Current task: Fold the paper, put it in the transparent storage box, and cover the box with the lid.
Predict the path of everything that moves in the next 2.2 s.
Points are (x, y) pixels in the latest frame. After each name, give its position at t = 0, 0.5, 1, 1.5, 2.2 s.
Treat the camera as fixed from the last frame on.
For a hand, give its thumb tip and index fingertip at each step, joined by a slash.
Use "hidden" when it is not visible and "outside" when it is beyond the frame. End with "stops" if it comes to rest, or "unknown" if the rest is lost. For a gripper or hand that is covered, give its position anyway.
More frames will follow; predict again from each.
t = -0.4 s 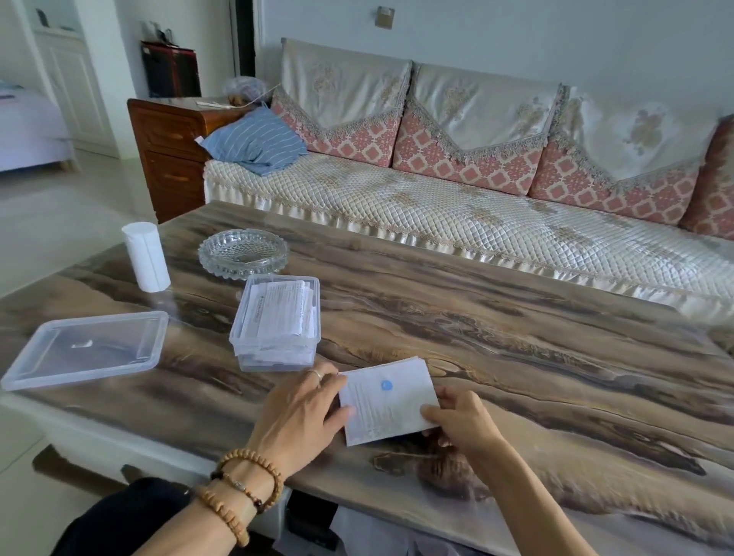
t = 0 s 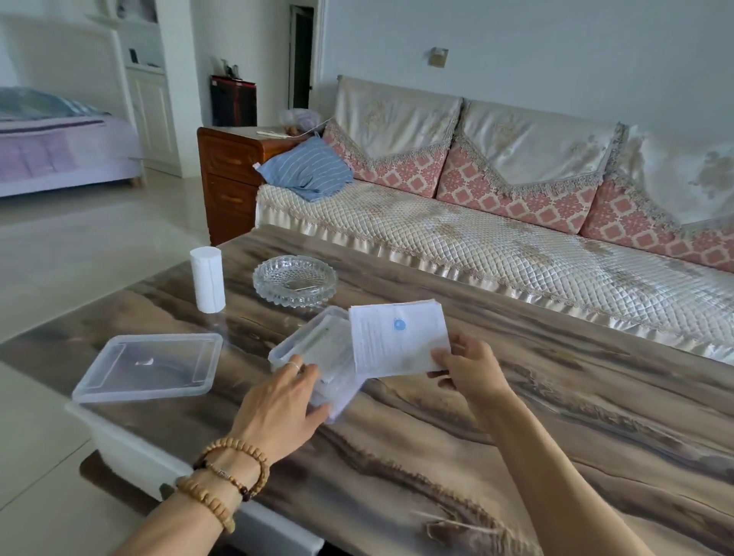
folded white paper with blue logo: (399, 338) (318, 349) (311, 339) stops
transparent plastic lid: (150, 366) (150, 366) (156, 364) (201, 325) (323, 343)
left hand: (335, 397)/(323, 373) (302, 385)/(302, 349) (124, 384)/(103, 366) (150, 344)/(153, 358) (277, 348)/(273, 358)
right hand: (438, 355)/(432, 344) (355, 344)/(363, 326) (199, 364)/(197, 368) (241, 321)/(249, 314) (381, 347)/(377, 355)

